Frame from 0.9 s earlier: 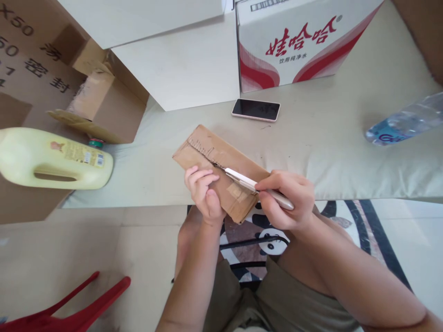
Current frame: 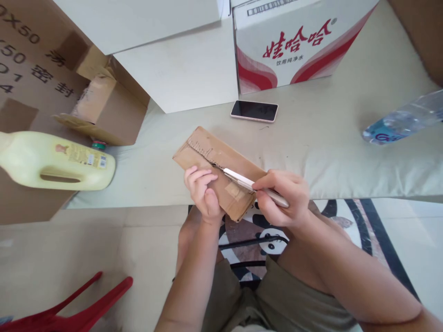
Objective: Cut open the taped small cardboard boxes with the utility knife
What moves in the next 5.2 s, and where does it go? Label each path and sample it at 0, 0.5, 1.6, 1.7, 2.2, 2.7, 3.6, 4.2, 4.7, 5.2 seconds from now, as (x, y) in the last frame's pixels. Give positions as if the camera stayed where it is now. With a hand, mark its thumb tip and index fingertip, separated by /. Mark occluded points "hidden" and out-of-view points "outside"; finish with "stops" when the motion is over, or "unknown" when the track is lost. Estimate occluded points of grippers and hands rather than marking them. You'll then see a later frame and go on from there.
small taped brown cardboard box: (220, 170) (222, 171) (209, 185) (207, 185) (208, 176) (216, 164) (186, 155) (195, 145) (195, 145) (199, 152)
white utility knife: (251, 184) (265, 183) (249, 159) (245, 154) (245, 154) (246, 155) (246, 158) (253, 160) (251, 155) (245, 160)
left hand: (208, 191)/(217, 179) (206, 190)/(217, 180) (191, 206)/(198, 192) (189, 207)/(195, 191) (182, 199)/(182, 176) (190, 176)/(193, 173) (174, 173)/(178, 176) (170, 183)/(160, 176) (163, 192)/(167, 186) (211, 173)/(218, 163)
right hand: (261, 189)/(254, 197) (276, 188)/(269, 196) (249, 164)/(243, 166) (245, 167)/(237, 171) unknown

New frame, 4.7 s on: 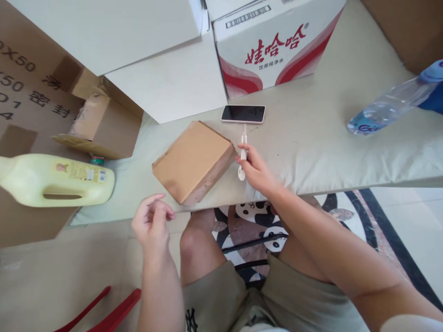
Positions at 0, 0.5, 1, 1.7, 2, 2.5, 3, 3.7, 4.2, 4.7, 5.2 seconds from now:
small taped brown cardboard box: (195, 162) (193, 158) (178, 155) (175, 157) (174, 157) (174, 157) (174, 157) (173, 158) (173, 158) (172, 160) (171, 162)
white utility knife: (243, 157) (238, 162) (226, 183) (218, 189) (218, 188) (221, 190) (218, 211) (220, 195) (221, 194) (241, 166) (241, 161)
left hand: (160, 200)/(164, 194) (205, 178)/(212, 167) (194, 159)/(195, 144) (196, 160)/(197, 146) (196, 160)/(197, 146) unknown
right hand: (239, 160)/(234, 149) (234, 167)/(230, 158) (229, 190)/(218, 180) (218, 191)/(217, 195) (219, 192)/(220, 193) (220, 197)/(218, 199) (223, 215)/(218, 219) (220, 200)/(218, 201) (220, 200)/(218, 201) (242, 171)/(235, 164) (252, 169)/(240, 158)

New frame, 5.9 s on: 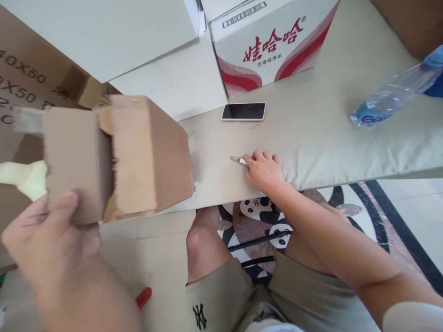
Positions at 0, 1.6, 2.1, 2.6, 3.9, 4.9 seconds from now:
small taped brown cardboard box: (132, 159) (202, 172) (207, 180) (193, 167) outside hidden
white utility knife: (244, 162) (271, 169) stops
left hand: (85, 189)/(80, 184) (174, 204)/(167, 204) unknown
right hand: (248, 167)/(245, 161) (233, 165)/(231, 173) (235, 161)/(234, 171) (240, 155)/(241, 162) unknown

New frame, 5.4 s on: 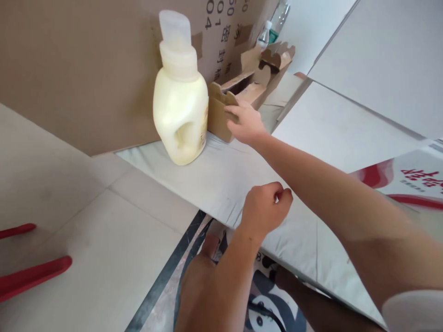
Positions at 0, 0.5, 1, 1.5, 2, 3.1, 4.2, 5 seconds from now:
brown cardboard box with notched flaps: (232, 106) (310, 190) (339, 230) (325, 248) (324, 232) (294, 210) (316, 200) (327, 206)
left hand: (286, 192)/(274, 205) (246, 183)/(250, 202) (300, 182)/(296, 176) (339, 197)/(324, 174) (351, 199)/(332, 194) (299, 181)/(300, 176) (314, 214)/(312, 212) (361, 241)/(332, 212)
right hand: (230, 123)/(223, 111) (362, 237)/(399, 235) (442, 308)/outside outside (400, 281)/outside (397, 269)/(365, 237) (410, 282)/(392, 252) (409, 276)/(393, 252)

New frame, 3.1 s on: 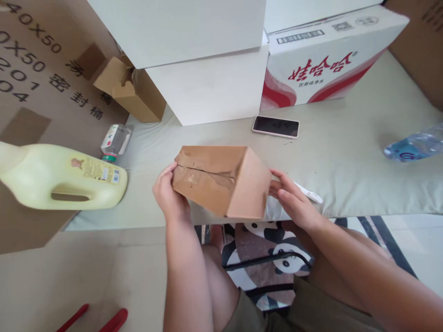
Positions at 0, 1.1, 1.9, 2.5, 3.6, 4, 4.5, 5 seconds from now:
brown cardboard box with notched flaps: (221, 182) (231, 163) (237, 163) (223, 168) (198, 157) (200, 156) (225, 160) (237, 154)
left hand: (173, 172)/(179, 165) (214, 183)/(213, 182) (225, 191)/(226, 172) (207, 177)/(201, 159) (166, 173)/(185, 166) (161, 169)/(186, 161) (194, 166)/(208, 168) (186, 176)/(200, 163)
right hand: (277, 188)/(263, 172) (276, 196)/(265, 178) (275, 192)/(267, 178) (271, 182)/(265, 175) (269, 178)/(264, 176) (264, 180)/(258, 173) (259, 197)/(257, 168) (257, 192)/(258, 167)

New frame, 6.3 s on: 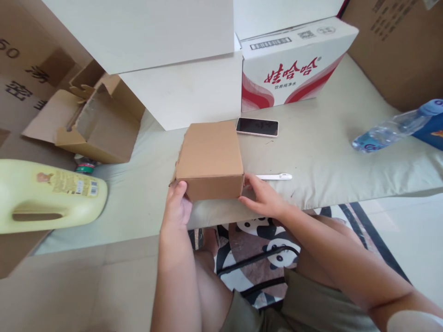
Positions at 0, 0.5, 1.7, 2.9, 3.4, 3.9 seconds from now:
right hand: (240, 198)/(237, 178) (239, 200)/(237, 184) (240, 199)/(238, 192) (241, 199)/(239, 194) stops

